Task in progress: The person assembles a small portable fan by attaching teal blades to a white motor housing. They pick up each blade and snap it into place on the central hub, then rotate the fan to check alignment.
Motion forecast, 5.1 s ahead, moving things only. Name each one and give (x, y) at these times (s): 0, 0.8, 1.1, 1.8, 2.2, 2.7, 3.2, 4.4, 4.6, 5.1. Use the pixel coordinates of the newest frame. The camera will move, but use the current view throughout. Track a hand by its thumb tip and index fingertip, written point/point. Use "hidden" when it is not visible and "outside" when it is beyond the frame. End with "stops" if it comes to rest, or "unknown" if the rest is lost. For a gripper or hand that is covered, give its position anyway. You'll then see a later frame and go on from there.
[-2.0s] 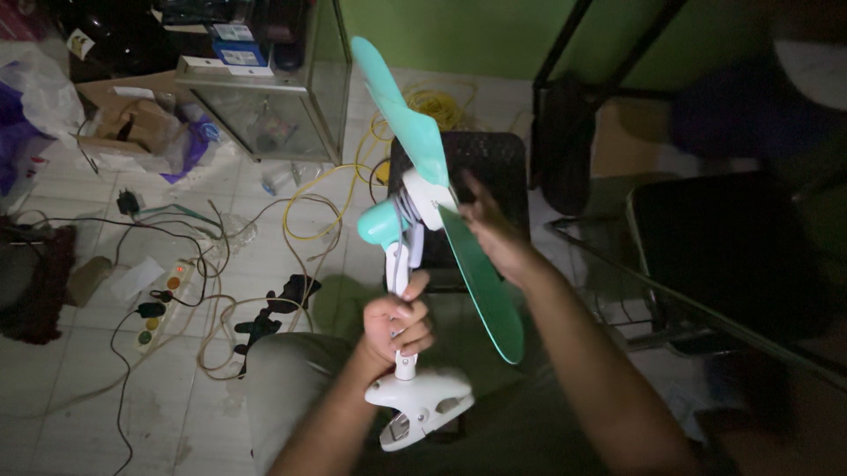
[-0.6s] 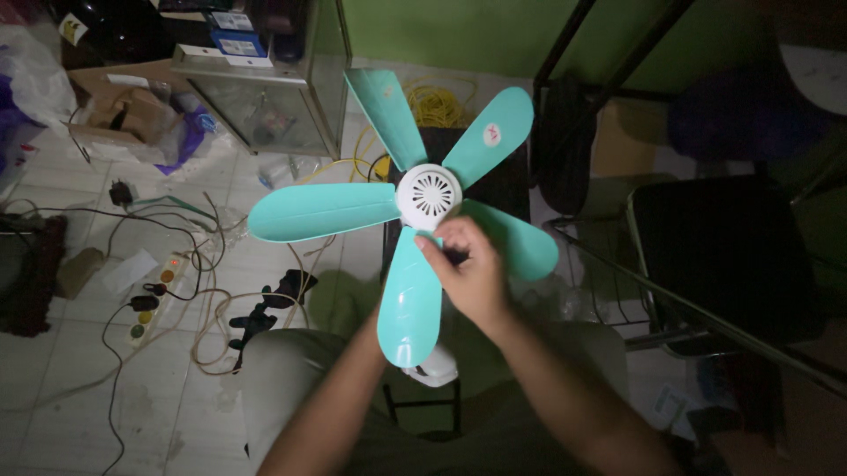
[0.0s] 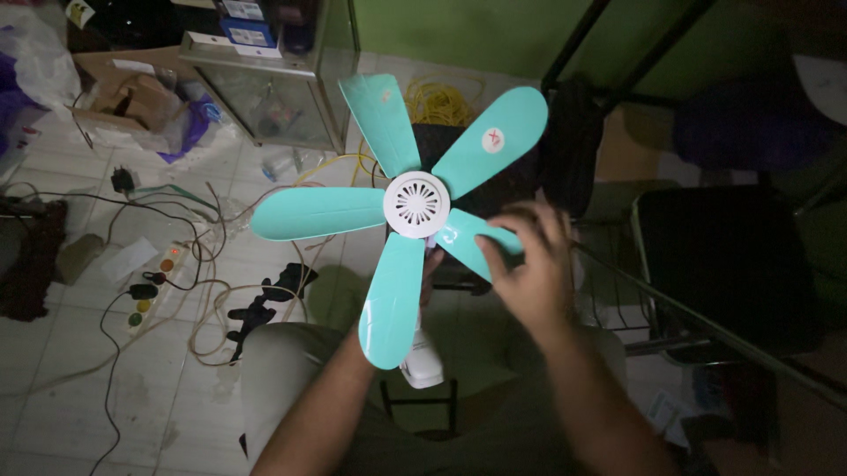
white clip fan with teal blades: (417, 206) (422, 200) (430, 193) (432, 189) (428, 200) (429, 210) (439, 229) (424, 213) (401, 229) (411, 226)
teal blade with broken tip: (381, 124) (405, 121) (423, 126) (423, 114) (435, 103) (453, 114) (484, 144) (513, 223) (493, 230) (477, 240)
rounded teal fan blade: (318, 213) (326, 187) (341, 172) (335, 161) (319, 155) (325, 148) (361, 150) (471, 112) (435, 120) (461, 134)
rounded teal fan blade: (392, 301) (380, 290) (380, 272) (382, 272) (362, 280) (350, 278) (348, 276) (344, 137) (317, 167) (345, 152)
left hand: (414, 259)/(431, 246) (438, 258)/(433, 255) (447, 260)/(436, 264) (443, 252)/(427, 251) (436, 244)/(430, 248) (432, 249)/(432, 252) (429, 273)/(433, 267) (417, 250)/(412, 227) (415, 235)/(418, 223) (429, 231)/(425, 218)
right hand: (483, 243)/(501, 227) (492, 240)/(491, 230) (497, 235)/(493, 221) (496, 237)/(493, 223) (482, 264)/(484, 246) (467, 285)/(473, 263) (494, 243)/(513, 202) (434, 266)/(434, 267) (421, 278)/(426, 274) (473, 234)/(482, 208)

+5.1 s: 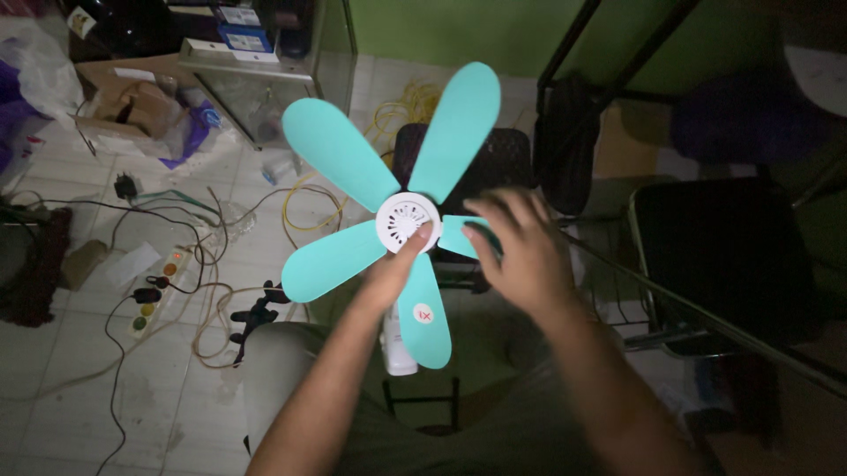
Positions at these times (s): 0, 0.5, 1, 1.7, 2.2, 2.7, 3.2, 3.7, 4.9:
white clip fan with teal blades: (408, 225) (427, 223) (426, 221) (406, 217) (403, 219) (400, 224) (398, 228) (401, 232) (443, 251)
teal blade with broken tip: (474, 237) (480, 248) (479, 251) (498, 250) (504, 238) (501, 216) (501, 215) (502, 217) (497, 195)
rounded teal fan blade: (455, 131) (485, 146) (482, 148) (458, 140) (449, 140) (447, 147) (442, 153) (445, 157) (519, 212)
rounded teal fan blade: (339, 152) (369, 139) (371, 138) (346, 141) (342, 150) (340, 157) (340, 163) (344, 166) (432, 163)
left hand: (425, 228)/(422, 216) (446, 230)/(444, 218) (443, 228)/(437, 217) (424, 221)/(417, 212) (417, 221)/(417, 209) (416, 227)/(416, 214) (414, 229)/(410, 219) (415, 233)/(413, 226) (457, 265)/(455, 251)
right hand: (467, 231)/(476, 205) (469, 233)/(464, 221) (470, 233)/(461, 216) (492, 232)/(485, 219) (506, 226)/(505, 197) (509, 212)/(512, 187) (509, 213)/(517, 191) (510, 214)/(517, 194) (477, 231)/(470, 224)

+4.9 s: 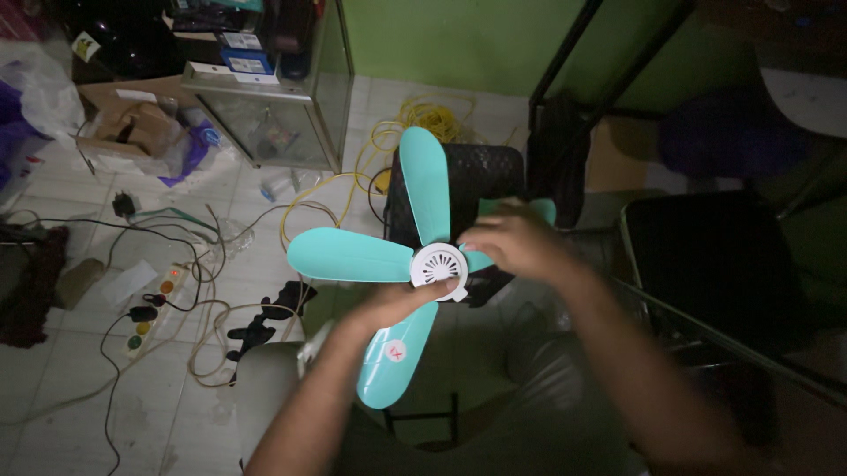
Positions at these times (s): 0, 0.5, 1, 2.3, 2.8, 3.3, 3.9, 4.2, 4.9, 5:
white clip fan with teal blades: (438, 270) (433, 280) (434, 280) (431, 280) (432, 281) (429, 282) (431, 286) (435, 285) (419, 280) (416, 269)
rounded teal fan blade: (511, 231) (513, 250) (508, 248) (500, 253) (497, 253) (497, 253) (503, 255) (506, 259) (550, 252) (541, 244)
rounded teal fan blade: (426, 185) (436, 193) (437, 194) (439, 191) (437, 194) (435, 194) (438, 199) (443, 199) (417, 194) (410, 178)
left hand: (452, 284)/(450, 270) (443, 291)/(438, 273) (444, 292)/(439, 278) (440, 293)/(436, 271) (441, 296)/(433, 277) (438, 295)/(431, 274) (440, 300)/(432, 280) (442, 299)/(430, 281) (429, 290)/(420, 273) (421, 282)/(416, 275)
right hand: (470, 250)/(464, 244) (468, 268)/(460, 260) (469, 264)/(460, 261) (474, 262)/(459, 260) (477, 262)/(459, 263) (478, 263)/(457, 262) (479, 269)/(458, 267) (486, 274)/(467, 267) (516, 260)/(508, 250) (524, 238)/(514, 229)

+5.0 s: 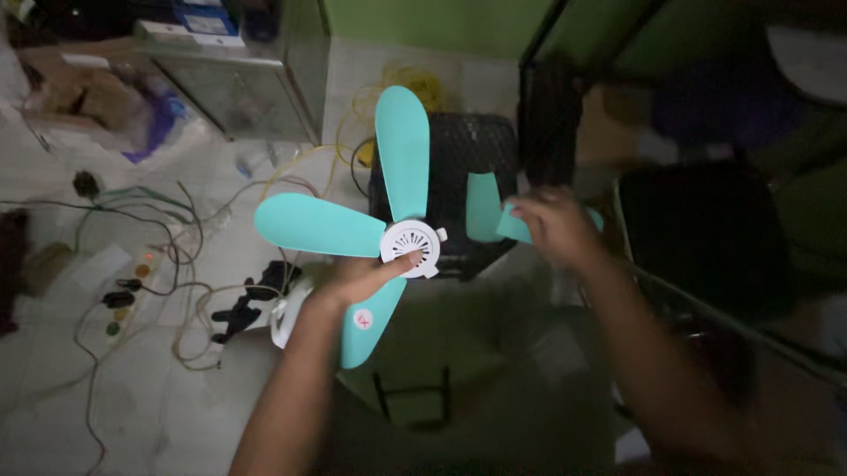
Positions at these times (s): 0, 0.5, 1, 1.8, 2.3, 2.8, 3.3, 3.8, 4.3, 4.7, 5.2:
white clip fan with teal blades: (410, 249) (412, 250) (414, 251) (426, 260) (438, 272) (441, 276) (437, 287) (420, 285) (410, 287) (396, 290) (409, 307)
rounded teal fan blade: (548, 223) (499, 216) (476, 213) stops
rounded teal fan blade: (402, 152) (391, 156) (394, 160) (416, 169) (440, 182) (444, 185) (444, 194) (453, 197) (475, 219) (469, 240) (482, 278)
left hand: (416, 262)/(410, 254) (419, 260)/(407, 250) (423, 259)/(417, 250) (433, 271)/(428, 261) (445, 284)/(438, 265) (446, 286)/(439, 269) (438, 301)/(426, 280) (435, 340)/(427, 277) (409, 297)/(441, 287) (399, 304)/(429, 294) (399, 317)/(441, 313)
right hand: (521, 213)/(510, 204) (507, 174)/(510, 174) (482, 181)/(491, 175) (448, 184)/(444, 179) (431, 198)/(430, 213) (437, 202)/(430, 203) (437, 207)/(430, 213) (443, 206)/(432, 210) (457, 225)/(454, 215) (478, 264)/(491, 221) (444, 304)/(444, 276)

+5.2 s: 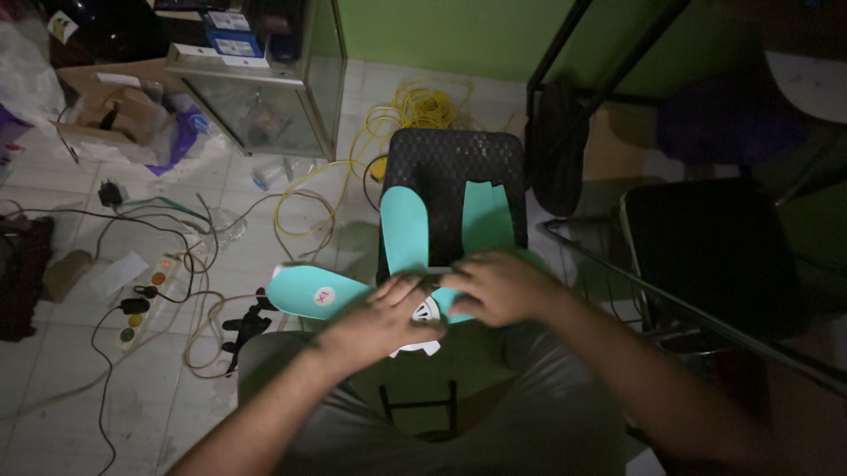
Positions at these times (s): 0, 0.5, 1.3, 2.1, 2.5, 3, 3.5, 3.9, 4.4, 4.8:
white clip fan with teal blades: (414, 315) (425, 319) (428, 319) (432, 317) (432, 321) (433, 320) (432, 325) (431, 325) (423, 319) (421, 317)
rounded teal fan blade: (487, 288) (493, 293) (503, 287) (505, 289) (506, 291) (507, 290) (509, 293) (509, 296) (514, 286) (494, 241)
left hand: (404, 325)/(446, 321) (415, 333)/(455, 327) (418, 333)/(457, 331) (412, 327)/(463, 328) (417, 328)/(464, 333) (414, 326)/(462, 332) (417, 341)/(461, 339) (410, 337)/(459, 337) (414, 339)/(453, 334) (407, 334)/(451, 329)
right hand: (449, 313)/(449, 286) (461, 302)/(473, 290) (453, 298)/(468, 293) (458, 297)/(471, 295) (458, 300)/(474, 298) (460, 300)/(477, 295) (462, 308)/(480, 301) (460, 307)/(476, 300) (475, 278)/(480, 270) (501, 221)/(502, 204)

